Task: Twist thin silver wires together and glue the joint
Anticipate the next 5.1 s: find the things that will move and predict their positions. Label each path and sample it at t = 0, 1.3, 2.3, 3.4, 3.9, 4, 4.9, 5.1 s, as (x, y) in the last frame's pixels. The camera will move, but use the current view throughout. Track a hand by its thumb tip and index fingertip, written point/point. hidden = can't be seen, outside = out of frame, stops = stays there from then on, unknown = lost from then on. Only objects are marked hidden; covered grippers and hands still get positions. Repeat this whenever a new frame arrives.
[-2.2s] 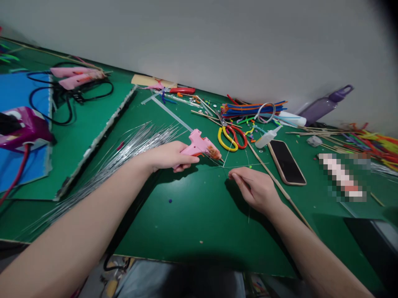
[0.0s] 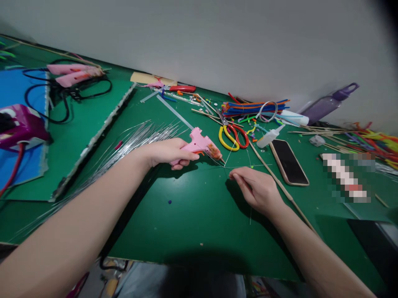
pink hot glue gun: (200, 143) (200, 145) (200, 145) (200, 145) (199, 145) (200, 145) (193, 135) (188, 128)
left hand: (200, 159)/(185, 160) (200, 162)/(186, 161) (199, 162)/(186, 162) (200, 162)/(191, 163) (200, 162)/(188, 161) (200, 162)/(187, 161) (195, 152)/(179, 153) (194, 145)/(179, 147)

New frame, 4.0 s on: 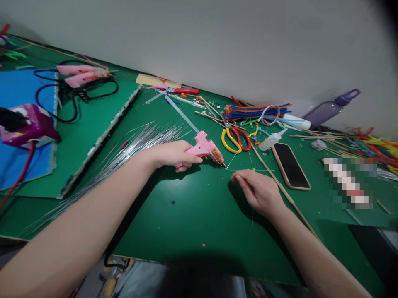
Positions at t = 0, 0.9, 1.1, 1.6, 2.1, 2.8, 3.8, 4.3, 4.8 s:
pink hot glue gun: (204, 147) (198, 137) (193, 130) (186, 127) (181, 126) (185, 130) (182, 130) (181, 131) (182, 123)
left hand: (204, 163)/(191, 162) (199, 154)/(184, 155) (198, 147)/(184, 148) (192, 139)/(184, 142) (187, 137)/(181, 138) (181, 141)/(177, 140) (183, 146)/(173, 129) (180, 156)/(168, 151) (182, 138)/(169, 135)

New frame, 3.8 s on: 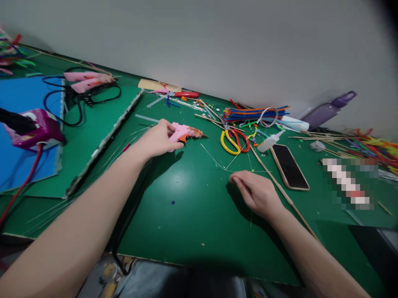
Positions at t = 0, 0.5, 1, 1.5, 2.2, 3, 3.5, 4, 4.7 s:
left hand: (183, 147)/(174, 131) (180, 158)/(168, 152) (182, 140)/(170, 138) (185, 132)/(176, 132) (205, 154)/(198, 149) (198, 142)/(200, 144) (230, 130)/(224, 134) (249, 147)/(252, 149) (237, 136)/(240, 138)

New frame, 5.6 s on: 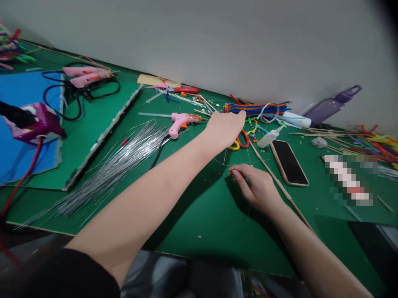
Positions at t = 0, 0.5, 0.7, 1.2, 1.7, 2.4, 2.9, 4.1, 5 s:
left hand: (233, 126)/(240, 117) (223, 133)/(229, 120) (224, 133)/(228, 128) (224, 132)/(227, 131) (229, 131)/(231, 134) (227, 133)/(231, 131) (230, 133)/(233, 131) (230, 135)/(229, 133) (228, 136)/(228, 136)
right hand: (235, 175)/(228, 172) (235, 176)/(229, 173) (235, 176)/(230, 173) (237, 173)/(230, 172) (238, 172)/(231, 171) (239, 171)/(232, 171) (239, 171)/(232, 172) (240, 166)/(233, 169) (241, 166)/(233, 169)

